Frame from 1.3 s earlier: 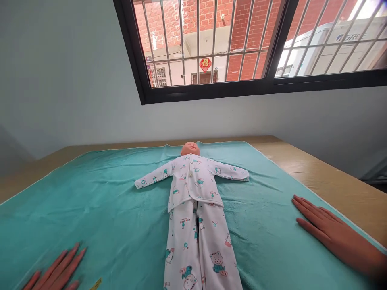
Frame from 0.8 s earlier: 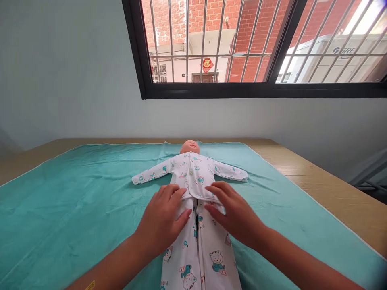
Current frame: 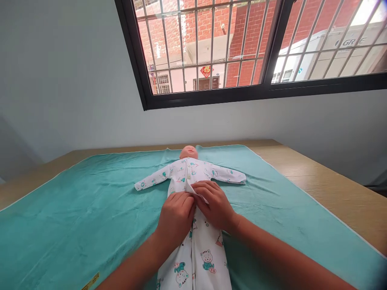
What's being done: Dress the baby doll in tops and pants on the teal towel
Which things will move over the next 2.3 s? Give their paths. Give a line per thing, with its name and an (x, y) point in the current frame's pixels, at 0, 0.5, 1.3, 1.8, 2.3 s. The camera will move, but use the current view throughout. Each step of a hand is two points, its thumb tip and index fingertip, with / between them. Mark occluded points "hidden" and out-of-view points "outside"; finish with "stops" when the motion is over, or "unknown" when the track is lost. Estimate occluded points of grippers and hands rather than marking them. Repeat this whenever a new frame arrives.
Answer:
white printed baby top: (189, 175) (190, 174) (190, 182) stops
left hand: (195, 202)/(198, 205) (190, 198)/(192, 198) (169, 203)/(174, 196) (161, 209)/(163, 213) (163, 222)/(161, 228)
right hand: (199, 195)/(192, 195) (199, 198)/(193, 198) (216, 206)/(210, 199) (223, 210)/(222, 210) (221, 216)/(217, 214)

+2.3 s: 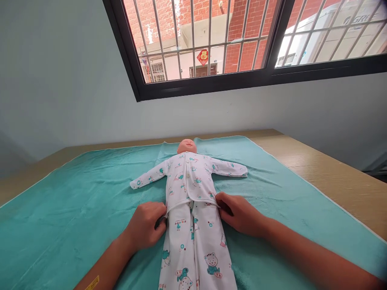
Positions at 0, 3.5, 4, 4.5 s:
teal towel: (230, 187) (227, 199) (230, 201) (233, 204)
right hand: (222, 211)/(219, 210) (248, 136)/(251, 137) unknown

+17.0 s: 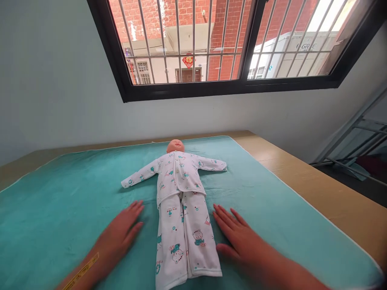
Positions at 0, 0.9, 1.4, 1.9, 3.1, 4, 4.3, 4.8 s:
left hand: (138, 224)/(144, 204) (160, 219)/(161, 196) (162, 205)/(165, 189) (158, 208)/(162, 189) (150, 202)/(148, 189) stops
right hand: (222, 240)/(216, 210) (211, 260)/(204, 223) (203, 205)/(199, 186) (205, 201)/(203, 185) (215, 190)/(215, 178) (221, 185)/(221, 175) unknown

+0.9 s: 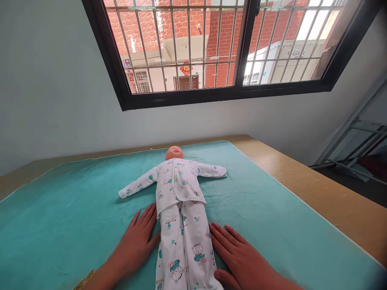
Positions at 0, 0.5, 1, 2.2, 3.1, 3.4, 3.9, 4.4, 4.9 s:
left hand: (159, 232)/(160, 207) (162, 216)/(164, 198) (158, 219)/(161, 199) (149, 213)/(147, 199) (147, 214)/(146, 200) (148, 214)/(146, 200) (148, 214)/(147, 200) stops
right hand: (214, 278)/(205, 235) (204, 216)/(200, 195) (207, 211)/(203, 194) (216, 198)/(216, 186) (222, 193)/(222, 182) unknown

